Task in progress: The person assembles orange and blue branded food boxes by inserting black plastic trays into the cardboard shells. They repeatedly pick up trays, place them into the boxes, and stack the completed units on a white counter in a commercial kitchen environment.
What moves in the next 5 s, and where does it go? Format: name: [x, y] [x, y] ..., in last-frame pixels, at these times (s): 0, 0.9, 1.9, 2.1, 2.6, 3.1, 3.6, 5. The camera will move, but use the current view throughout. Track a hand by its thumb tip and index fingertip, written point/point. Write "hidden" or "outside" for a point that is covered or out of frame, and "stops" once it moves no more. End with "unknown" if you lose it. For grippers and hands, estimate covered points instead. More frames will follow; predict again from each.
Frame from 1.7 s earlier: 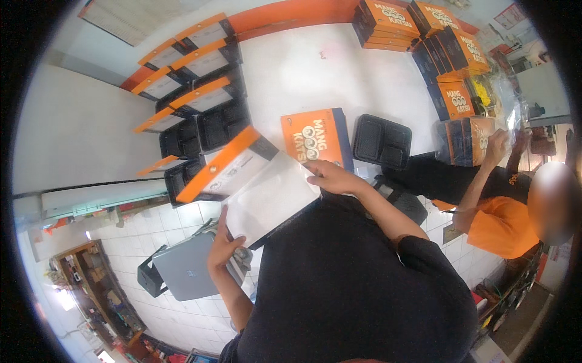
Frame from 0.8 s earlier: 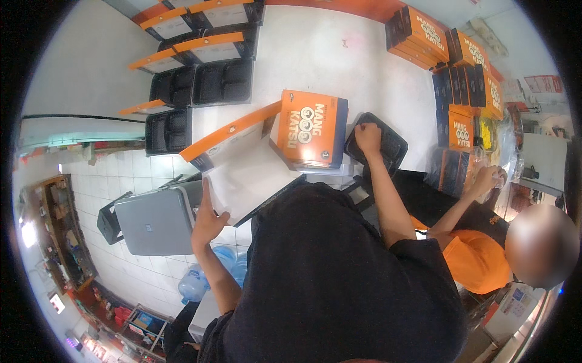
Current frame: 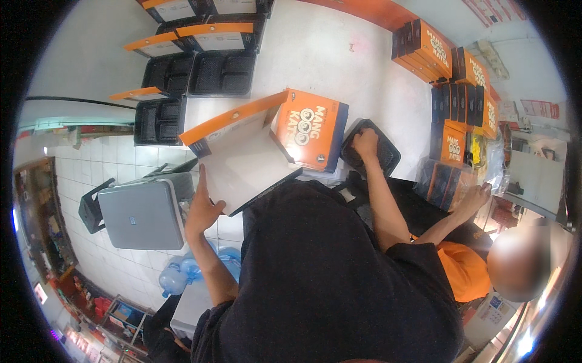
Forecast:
orange and blue cardboard food box: [244, 162] [240, 156] [218, 134] [224, 126] [221, 129] [217, 128] [207, 127] [209, 121]
black plastic compartment tray: [373, 149] [373, 148] [205, 137] [216, 131] [212, 133] [212, 131] [202, 130] [203, 124]
left hand: [218, 203]/[201, 164] [212, 198]/[197, 159] [207, 159]/[203, 135] [204, 155]/[199, 131] [203, 157]/[203, 135] [196, 153]/[195, 136] [219, 159]/[215, 138] [217, 150]/[220, 134]
right hand: [361, 130]/[360, 134] [364, 130]/[371, 130] [191, 141]/[197, 133] [200, 133]/[209, 125] [224, 142]/[225, 131] [265, 159]/[267, 155] [258, 152]/[263, 155] [258, 149]/[258, 152]

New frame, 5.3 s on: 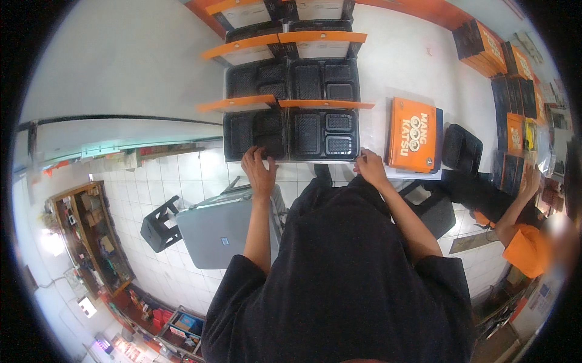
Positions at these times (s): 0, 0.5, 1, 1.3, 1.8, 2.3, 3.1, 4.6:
left hand: [270, 158]/[264, 149] [270, 160]/[267, 155] [269, 165]/[267, 159] [218, 135]/[214, 129] [233, 107]/[229, 92] [231, 112]/[228, 99] [230, 62]/[228, 56] [235, 34]/[235, 22]
right hand: [360, 157]/[359, 157] [359, 160]/[359, 158] [360, 163]/[360, 159] [376, 123]/[379, 119] [364, 105]/[366, 98] [365, 110]/[366, 102] [365, 51]/[370, 53] [354, 24]/[353, 15]

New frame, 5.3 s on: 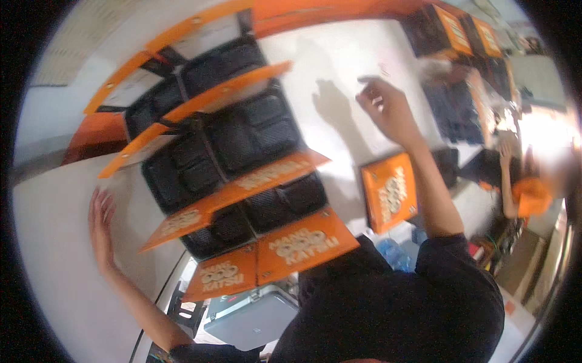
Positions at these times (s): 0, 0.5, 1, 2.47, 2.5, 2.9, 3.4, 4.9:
orange and blue cardboard food box: [391, 191] [394, 191] [476, 227] [404, 229] [403, 227] [406, 230] [399, 229] [414, 189]
black plastic compartment tray: [446, 169] [446, 169] [446, 169] [446, 169] [446, 169] [434, 165] [434, 164] [476, 200]
left hand: [98, 208]/[100, 194] [275, 350]/[244, 315] [434, 207]/[449, 183] [382, 284]/[369, 258] [381, 282]/[368, 256] [376, 273]/[362, 249] [370, 269]/[352, 240] [388, 224]/[375, 190]
right hand: [355, 103]/[359, 84] [383, 206]/[384, 194] [509, 240]/[501, 229] [424, 214]/[412, 202] [424, 210]/[413, 200] [409, 165]/[412, 162] [414, 163]/[413, 163] [505, 209]/[499, 208]

